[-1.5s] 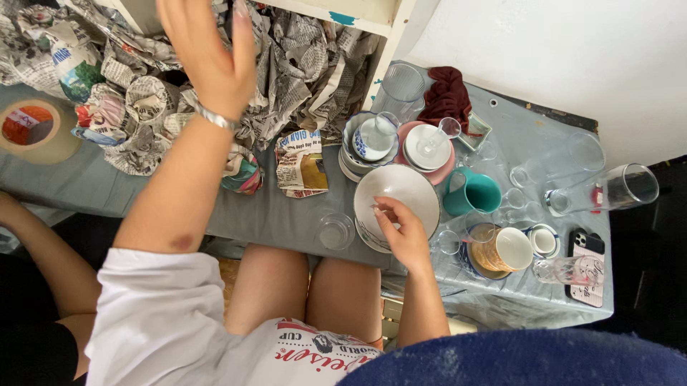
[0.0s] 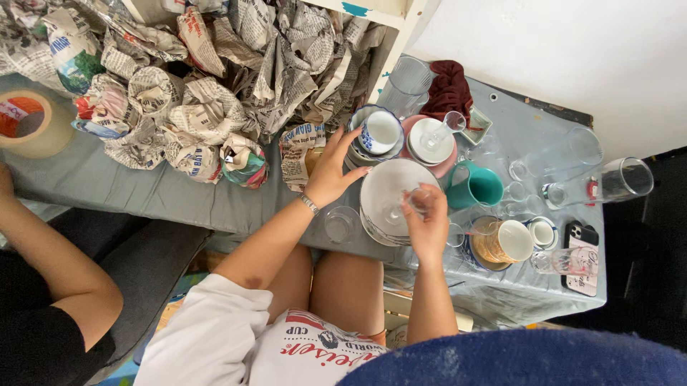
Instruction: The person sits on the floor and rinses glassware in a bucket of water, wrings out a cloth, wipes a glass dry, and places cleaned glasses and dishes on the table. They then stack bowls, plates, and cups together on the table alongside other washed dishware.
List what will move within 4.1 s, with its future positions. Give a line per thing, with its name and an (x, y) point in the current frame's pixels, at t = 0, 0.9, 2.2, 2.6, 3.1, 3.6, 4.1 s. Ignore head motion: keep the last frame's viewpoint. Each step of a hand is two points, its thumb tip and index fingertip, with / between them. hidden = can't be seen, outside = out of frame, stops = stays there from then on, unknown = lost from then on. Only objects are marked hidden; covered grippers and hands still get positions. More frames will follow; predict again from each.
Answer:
blue-patterned white cup: (379, 133) (376, 117) hidden hidden hidden hidden hidden
fluted white bowl with blue rim: (374, 136) (374, 136) (374, 136) (374, 136) (374, 136) (373, 133) (372, 121)
left hand: (368, 171)/(359, 129) (377, 135)/(365, 128) unknown
right hand: (403, 202)/(422, 183) (399, 202)/(423, 175) (390, 210)/(411, 183) (389, 212)/(411, 183) (390, 210)/(421, 178) (388, 217)/(413, 187) (388, 221)/(413, 188)

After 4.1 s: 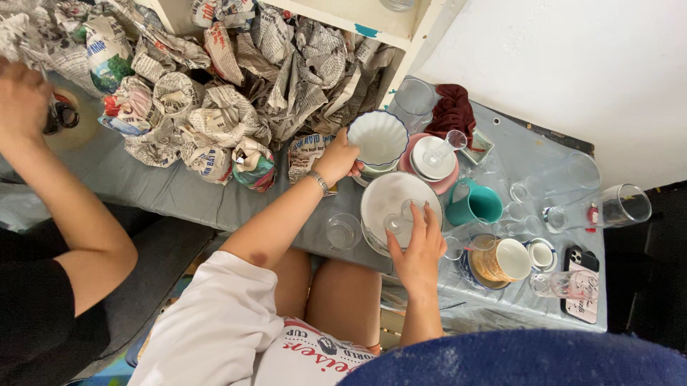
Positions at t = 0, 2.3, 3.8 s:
pale green bowl: (377, 169) (377, 169) (347, 142)

